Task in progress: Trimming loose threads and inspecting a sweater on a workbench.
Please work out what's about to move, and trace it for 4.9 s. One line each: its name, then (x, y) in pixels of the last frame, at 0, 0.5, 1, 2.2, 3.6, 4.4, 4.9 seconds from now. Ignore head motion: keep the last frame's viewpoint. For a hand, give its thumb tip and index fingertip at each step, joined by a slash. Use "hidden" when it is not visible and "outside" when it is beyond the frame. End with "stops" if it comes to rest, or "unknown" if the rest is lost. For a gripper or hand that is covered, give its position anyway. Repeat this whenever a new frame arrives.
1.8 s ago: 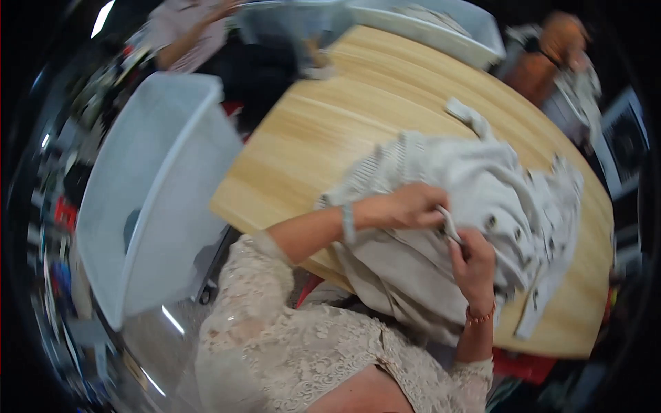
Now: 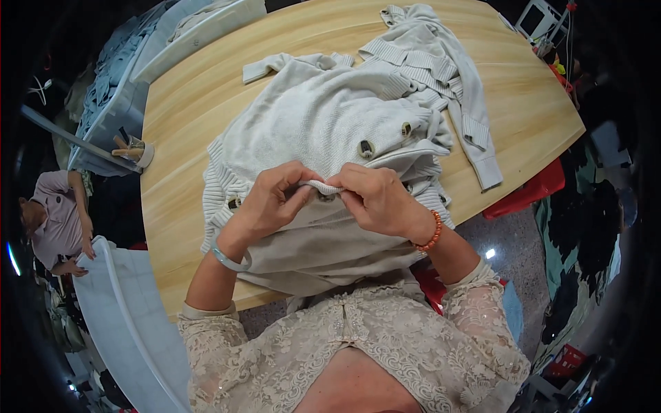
light grey buttoned cardigan: (315, 155) (333, 154) (342, 145) (348, 151) (309, 163) (362, 153) (307, 153)
left hand: (309, 189)/(314, 184) (330, 183)/(339, 164) (335, 179)/(334, 178) (361, 183)/(371, 167) (393, 190)/(397, 180) (348, 180)/(345, 169) (400, 179)/(401, 173)
right hand: (347, 192)/(334, 183) (355, 212)/(350, 200) (345, 208)/(352, 188) (399, 204)/(397, 192) (407, 191)/(404, 169) (403, 211)/(406, 201) (417, 207)/(418, 199)

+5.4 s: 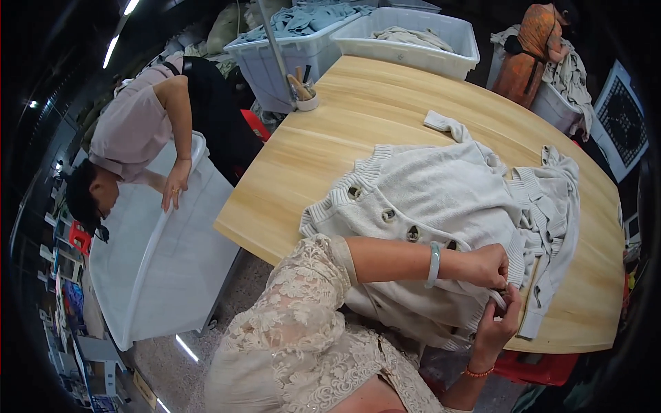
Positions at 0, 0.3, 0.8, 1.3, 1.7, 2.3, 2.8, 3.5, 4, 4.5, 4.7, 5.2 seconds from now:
light grey buttoned cardigan: (429, 212) (426, 217) (462, 227) (487, 217) (543, 295) (504, 318) (459, 59) hidden hidden hidden hidden hidden
light grey buttoned cardigan: hidden hidden hidden (452, 217) (452, 217) (452, 217) (452, 217) (433, 232) (440, 222) (453, 244) (445, 241) (429, 223)
left hand: (501, 286)/(497, 283) (481, 291)/(485, 288) (484, 281)/(487, 277) (486, 249)/(506, 210) (511, 337)/(578, 279) (502, 336)/(517, 319) (451, 97)/(453, 81) (342, 203)/(364, 195) (356, 126)/(370, 119) (328, 210)/(339, 193) (323, 208)/(329, 195) (344, 207)/(342, 200)
right hand: (494, 300)/(509, 286) (491, 305)/(500, 284) (492, 302)/(490, 296) (517, 300)/(552, 281) (559, 329)/(583, 304) (548, 318)/(557, 301) (515, 285)/(527, 265) (460, 296)/(471, 270) (569, 222)/(570, 211) (487, 298)/(500, 285) (485, 304)/(495, 295) (519, 262)/(524, 247)

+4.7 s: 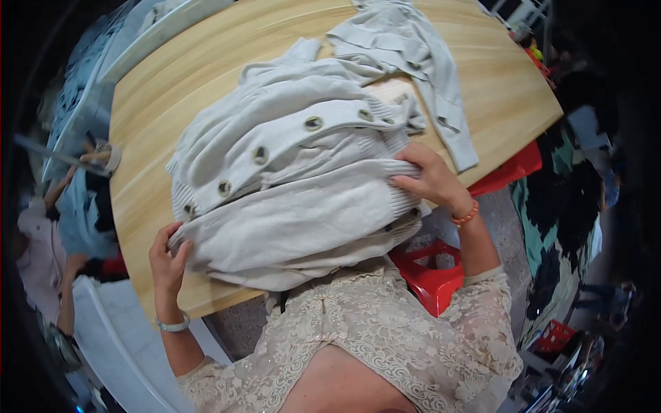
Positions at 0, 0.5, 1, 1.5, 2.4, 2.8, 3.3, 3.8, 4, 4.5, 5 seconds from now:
light grey buttoned cardigan: (294, 170) (251, 180) (265, 169) (258, 173) (296, 155) (301, 154) (311, 148) (310, 146) (315, 147) (304, 177) (284, 172)
left hand: (186, 240)/(180, 224) (197, 222)/(191, 218) (203, 244)/(205, 244) (190, 223)/(191, 221) (193, 220)/(194, 223) (196, 227)/(201, 220) (187, 211)/(190, 205) (180, 234)/(183, 227) (185, 211)/(189, 208) (237, 241)/(239, 214) (229, 230)/(235, 200)
right hand: (399, 179)/(402, 162) (396, 119)/(388, 102) (215, 246)/(214, 232) (218, 240)/(219, 227) (214, 235)/(216, 225) (214, 234)/(217, 223) (201, 226)/(210, 221) (213, 228)/(225, 215) (215, 233)/(221, 213) (247, 240)/(243, 231) (251, 233)/(250, 229)

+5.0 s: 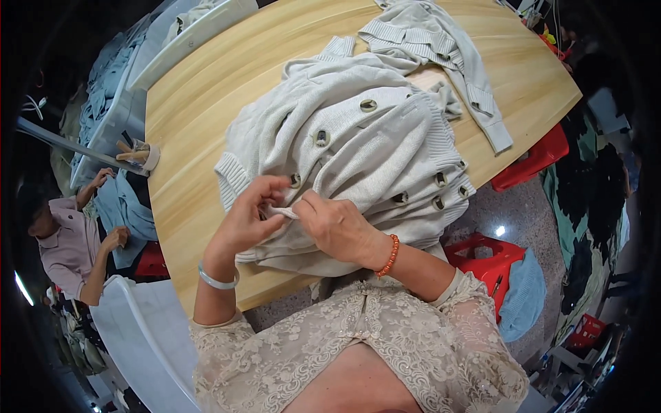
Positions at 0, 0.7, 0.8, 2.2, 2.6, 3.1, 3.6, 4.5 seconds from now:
light grey buttoned cardigan: (341, 150) (353, 136) (357, 135) (351, 144) (344, 141) (342, 135) (346, 144) (372, 132)
left hand: (281, 215)/(287, 186) (276, 175)/(280, 177) (277, 175)/(280, 177) (271, 190)/(266, 183) (322, 162)/(319, 153) (323, 175)/(323, 166) (315, 174)/(323, 163) (357, 137)/(355, 134)
right hand: (306, 216)/(305, 211) (294, 199)/(296, 187) (294, 198)/(296, 187) (351, 195)/(349, 190) (340, 196)/(339, 185) (338, 184)/(334, 155) (353, 175)/(340, 163) (391, 173)/(393, 165)

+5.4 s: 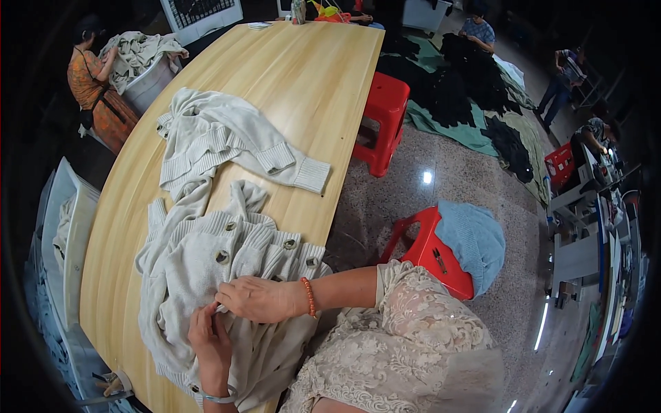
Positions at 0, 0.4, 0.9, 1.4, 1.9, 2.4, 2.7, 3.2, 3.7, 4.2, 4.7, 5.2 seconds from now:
light grey buttoned cardigan: (212, 279) (209, 288) (209, 296) (203, 290) (205, 284) (203, 291) (198, 297) (205, 296) (198, 299) (201, 315) (203, 302) (206, 318)
left hand: (214, 317)/(215, 304) (204, 330)/(205, 323) (218, 333)/(204, 333) (234, 288)/(232, 282) (224, 290)/(223, 286) (227, 309)/(226, 300) (227, 301)/(225, 293) (235, 282)/(229, 277) (250, 252)/(249, 252) (261, 264)/(258, 254) (242, 277)/(247, 267) (258, 284)/(255, 274)
right hand: (241, 308)/(234, 303) (234, 322)/(225, 318) (250, 315)/(252, 303) (256, 300)/(254, 294) (246, 300)/(231, 283) (251, 300)/(237, 290) (251, 296)/(243, 292) (280, 268)/(278, 259) (274, 267)/(264, 259) (275, 267)/(251, 249) (267, 259)/(251, 258) (269, 285)/(258, 261)

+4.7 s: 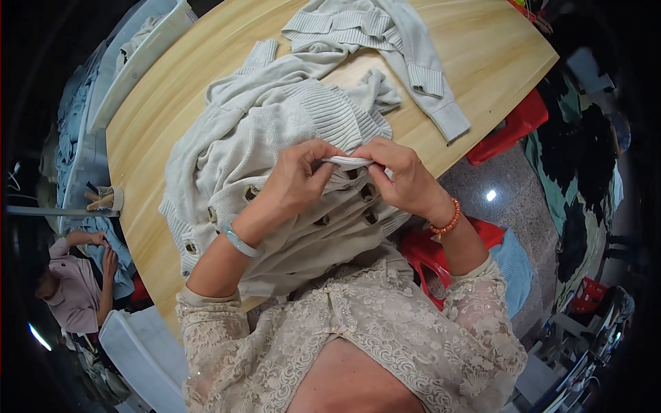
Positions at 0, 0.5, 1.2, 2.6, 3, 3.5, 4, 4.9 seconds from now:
light grey buttoned cardigan: (268, 165) (262, 184) (247, 193) (169, 13) hidden hidden hidden hidden
light grey buttoned cardigan: (325, 218) (325, 218) (325, 218) (325, 218) (325, 218) (268, 190) (246, 188) (276, 178)
left hand: (329, 165)/(341, 158) (349, 185)/(351, 172) (250, 229)/(242, 209) unknown
right hand: (372, 165)/(358, 154) (358, 192)/(365, 162) (328, 193)/(310, 146) (431, 113)/(420, 75) (349, 174)/(332, 143) (339, 218)/(320, 201) (378, 95)/(343, 80) (363, 168)/(361, 148)

